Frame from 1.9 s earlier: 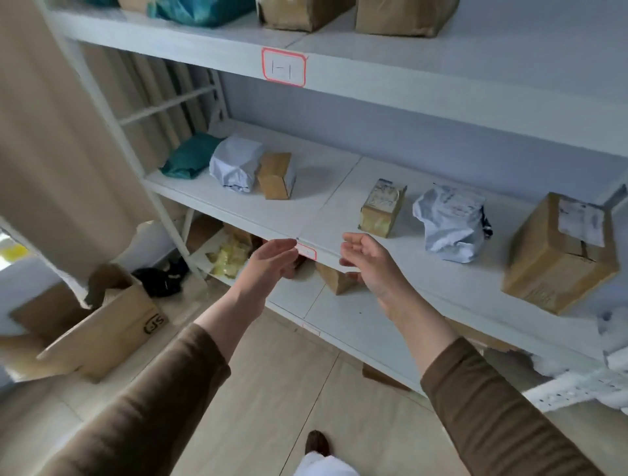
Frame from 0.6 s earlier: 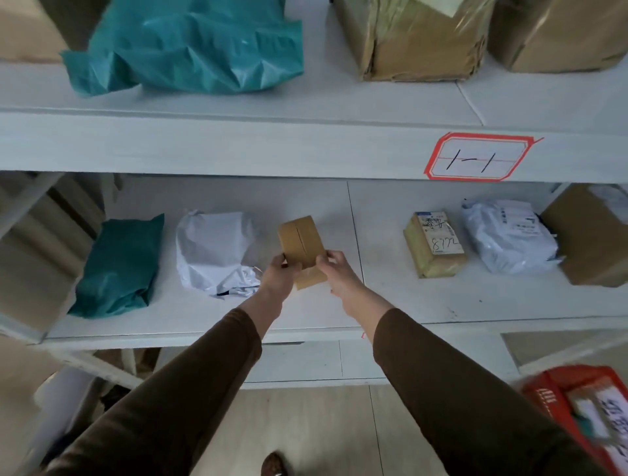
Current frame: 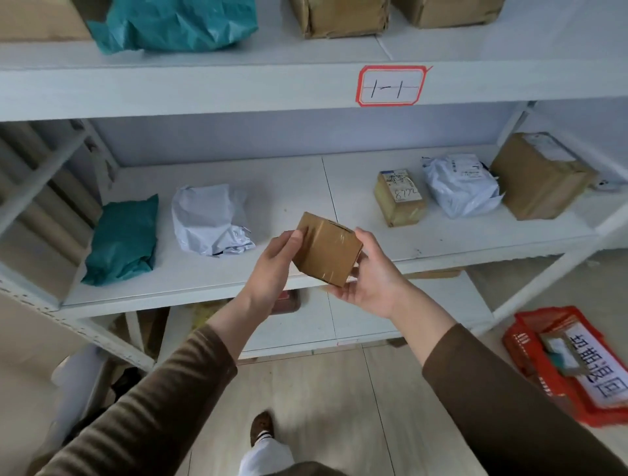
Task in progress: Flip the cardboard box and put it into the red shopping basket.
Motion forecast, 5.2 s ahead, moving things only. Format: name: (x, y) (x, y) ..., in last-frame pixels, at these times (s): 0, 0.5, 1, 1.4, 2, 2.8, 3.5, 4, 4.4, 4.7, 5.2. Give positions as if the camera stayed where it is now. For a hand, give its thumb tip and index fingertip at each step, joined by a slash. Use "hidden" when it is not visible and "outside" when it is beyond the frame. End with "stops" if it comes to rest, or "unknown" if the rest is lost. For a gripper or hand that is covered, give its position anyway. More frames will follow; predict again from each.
small brown cardboard box: (327, 249) (319, 234) (291, 224) (292, 223) (325, 237) (511, 287) outside outside outside outside outside
left hand: (300, 227)/(311, 231) (298, 242)/(302, 225) (298, 238)/(302, 230) (266, 226)/(294, 229) (307, 238)/(320, 229) (467, 290)/(465, 275) outside outside outside outside outside/(627, 389)
right hand: (351, 228)/(331, 251) (332, 256)/(334, 225) (283, 266)/(324, 206) (289, 264)/(316, 216) (345, 243)/(350, 238) (503, 318)/(509, 304) outside outside outside outside outside

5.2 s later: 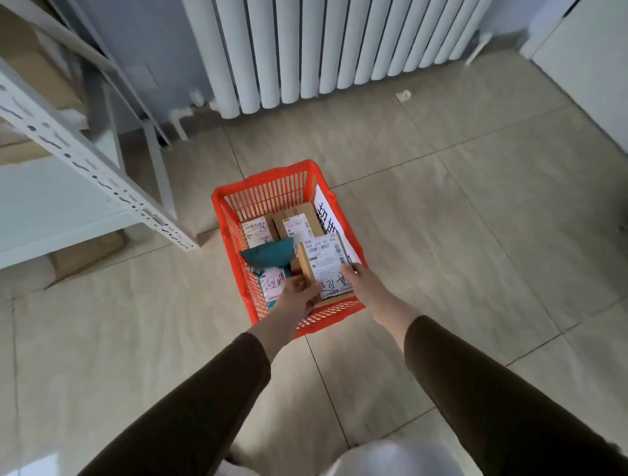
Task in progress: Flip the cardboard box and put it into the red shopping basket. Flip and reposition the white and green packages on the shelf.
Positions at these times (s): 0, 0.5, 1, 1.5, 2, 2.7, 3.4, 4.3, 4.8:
small brown cardboard box: (327, 267) (318, 284) (317, 284) (317, 286) (316, 286) (312, 284) (312, 284) (312, 284) hidden
left hand: (321, 284)/(309, 280) (312, 298)/(309, 296) (310, 296)/(308, 295) (308, 297)/(304, 290) (311, 302)/(306, 292) (301, 281)/(295, 271) outside unknown
right hand: (340, 263)/(336, 272) (329, 284)/(331, 285) (326, 285)/(326, 283) (325, 286)/(325, 286) (325, 289)/(326, 287) (319, 269)/(317, 260) outside unknown

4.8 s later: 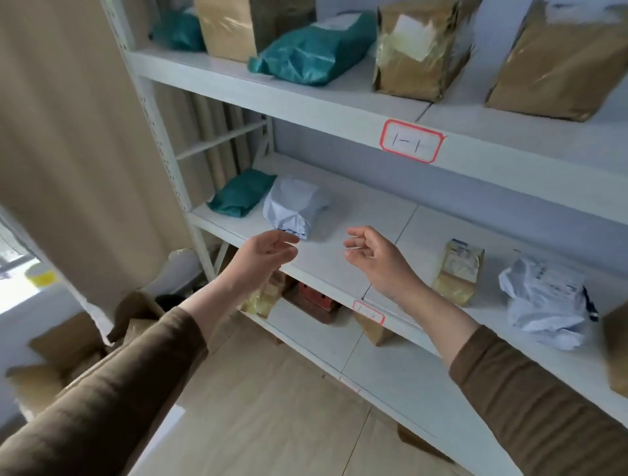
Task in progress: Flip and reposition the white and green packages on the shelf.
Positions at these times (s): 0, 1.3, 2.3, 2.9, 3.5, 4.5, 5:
white plastic mailer package: (293, 205) (279, 217) (271, 188) (244, 182) (260, 189) (301, 206) (306, 207)
left hand: (296, 249)/(298, 240) (266, 202)/(270, 205) (229, 172)/(249, 171) (221, 165)/(245, 177) (227, 213)/(240, 173) (272, 203)/(277, 198) (229, 186)/(223, 183)
right hand: (346, 252)/(346, 233) (288, 212)/(288, 218) (278, 217)/(290, 209) (254, 212)/(244, 180) (260, 197)/(274, 208) (299, 212)/(315, 213) (237, 189)/(247, 193)

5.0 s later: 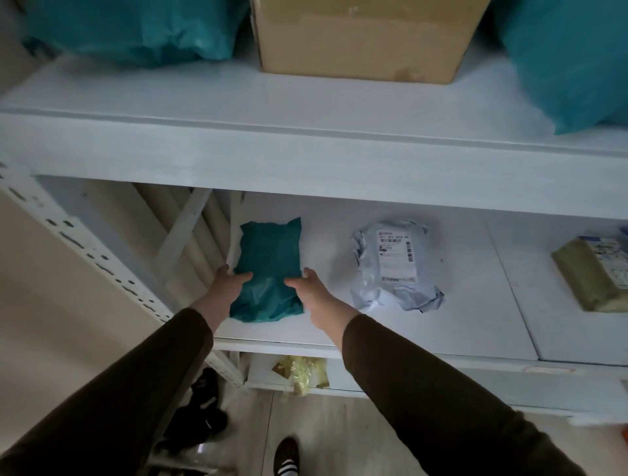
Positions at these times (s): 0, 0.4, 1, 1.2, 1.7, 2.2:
green plastic mailer package: (268, 271) (283, 288) (416, 388) (402, 415) (340, 344) (283, 290)
left hand: (252, 273)/(227, 265) (265, 274)/(266, 280) (347, 385)/(373, 358) (360, 403)/(397, 396) (290, 383)/(288, 357) (267, 327)/(258, 306)
right hand: (286, 280)/(293, 273) (299, 285)/(303, 287) (434, 392)/(430, 381) (497, 384)/(445, 405) (367, 395)/(377, 354) (314, 322)/(312, 307)

